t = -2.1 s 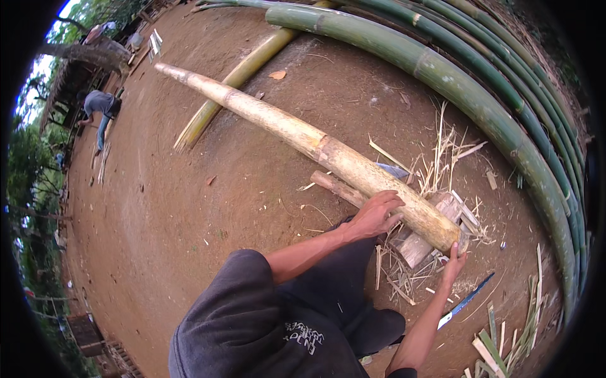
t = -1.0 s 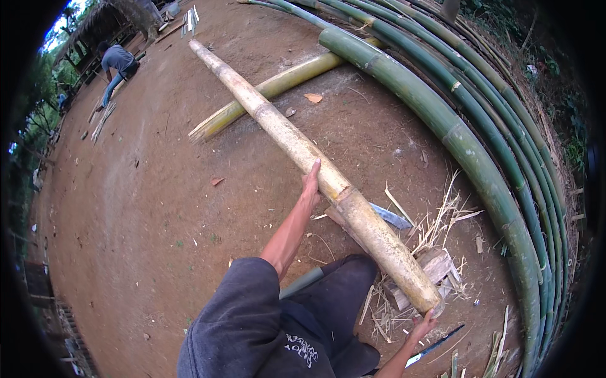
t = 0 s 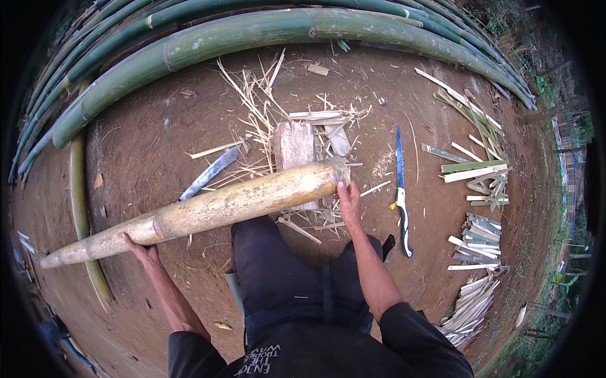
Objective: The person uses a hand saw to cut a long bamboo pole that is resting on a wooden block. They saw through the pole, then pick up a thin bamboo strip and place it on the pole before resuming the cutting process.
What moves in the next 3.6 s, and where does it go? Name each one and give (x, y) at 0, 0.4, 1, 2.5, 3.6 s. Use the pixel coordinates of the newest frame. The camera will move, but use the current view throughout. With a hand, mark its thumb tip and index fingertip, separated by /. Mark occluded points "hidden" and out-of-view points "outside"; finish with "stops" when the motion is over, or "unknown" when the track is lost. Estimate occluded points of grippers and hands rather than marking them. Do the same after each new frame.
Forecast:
long pale bamboo pole: (128, 236) (132, 235) (212, 191) (231, 161) (240, 155)
left hand: (122, 233)/(131, 225) (121, 228)/(132, 221) (205, 186)/(211, 184) (150, 170)/(158, 171) (257, 131)/(243, 132)
right hand: (338, 182)/(339, 180) (342, 178)/(340, 177) (422, 150)/(421, 153) (388, 132)/(405, 148) (416, 168)/(419, 164)

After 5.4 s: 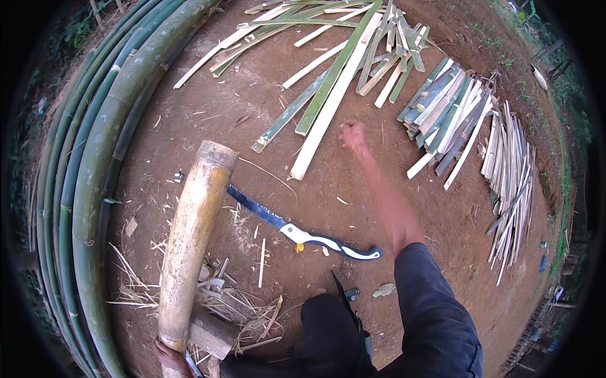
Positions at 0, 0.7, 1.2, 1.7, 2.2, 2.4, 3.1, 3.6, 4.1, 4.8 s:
long pale bamboo pole: (174, 326) (172, 332) (174, 344) (174, 371) (173, 366) (173, 359) (175, 360) (177, 364) (177, 362) (175, 358)
thin green bamboo strip with pale underside: (397, 72) (396, 69) (343, 207) (286, 324) outside outside outside outside outside (166, 360)
left hand: (162, 342)/(153, 339) (164, 345)/(153, 338) (162, 335)/(159, 334) (171, 332)/(159, 325) (184, 341)/(162, 326) (181, 354)/(161, 341) (167, 372)/(167, 367) (166, 365)/(167, 360) (163, 361)/(165, 357) (164, 355)/(163, 355)
right hand: (339, 126)/(342, 124) (371, 106)/(374, 118) (285, 289)/(277, 286) (279, 291)/(281, 284) (211, 339)/(210, 330) (195, 338)/(194, 328) (174, 333)/(178, 320) (169, 313)/(175, 304) (167, 318)/(176, 302) (195, 246)/(180, 225)

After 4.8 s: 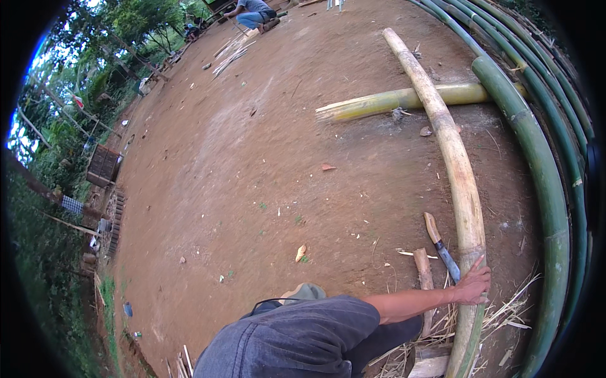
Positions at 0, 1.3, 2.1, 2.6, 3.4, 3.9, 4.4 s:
long pale bamboo pole: (472, 298) (465, 284) (464, 291) (467, 298) (467, 296) (461, 285) (467, 273)
thin green bamboo strip with pale underside: (472, 348) (458, 367) (455, 375) (455, 375) (457, 374) (453, 372) (461, 367)
left hand: (483, 302)/(484, 292) (471, 265)/(479, 256) (470, 274)/(478, 264) (470, 289)/(478, 277) (477, 278)/(483, 267) (473, 254)/(480, 246) (477, 243)/(483, 236)

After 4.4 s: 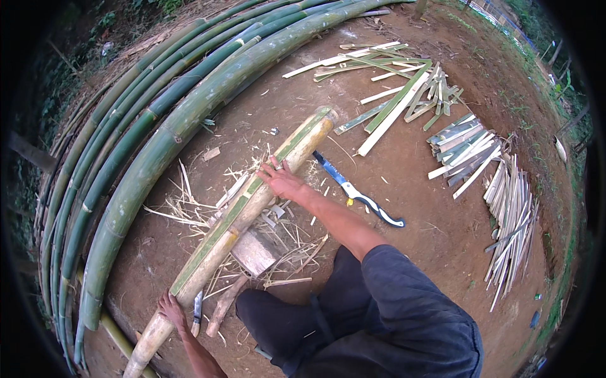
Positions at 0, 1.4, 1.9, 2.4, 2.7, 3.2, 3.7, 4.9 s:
thin green bamboo strip with pale underside: (241, 201) (382, 120) (408, 107) (402, 140) stops
hand saw with black and white handle: (350, 190) (350, 190) (350, 190) (354, 189) (354, 190) (410, 194) (218, 235) (197, 266)
left hand: (171, 295)/(166, 290) (171, 298)/(165, 293) (164, 300)/(159, 296) (170, 300)/(165, 296) (176, 294)/(169, 290) (180, 293)/(172, 291) (180, 286)/(173, 285) (185, 279)/(177, 279)
right hand: (279, 185)/(258, 170) (413, 169)/(418, 165) (423, 145)/(431, 140) (372, 211)/(375, 196) (371, 202)/(374, 190) (407, 193)/(410, 192) (227, 262)/(224, 248) (212, 288)/(220, 273)

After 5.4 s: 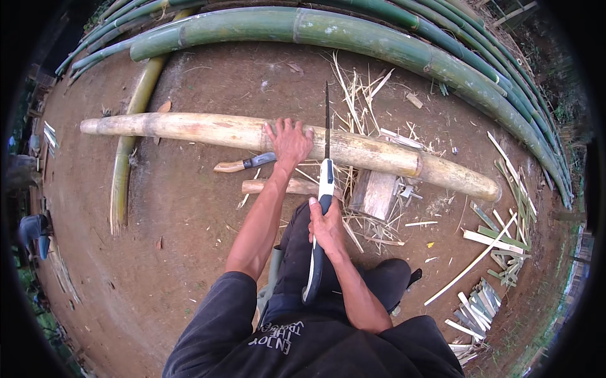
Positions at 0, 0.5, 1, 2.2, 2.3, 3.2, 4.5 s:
hand saw with black and white handle: (327, 177) (315, 180) (313, 179) (311, 175) (310, 183) (310, 173) (314, 173)
right hand: (311, 198)/(318, 202) (301, 203)/(310, 208) (300, 203)/(308, 210) (298, 200)/(307, 207) (297, 205)/(306, 213) (300, 199)/(307, 206) (307, 191)/(313, 200)

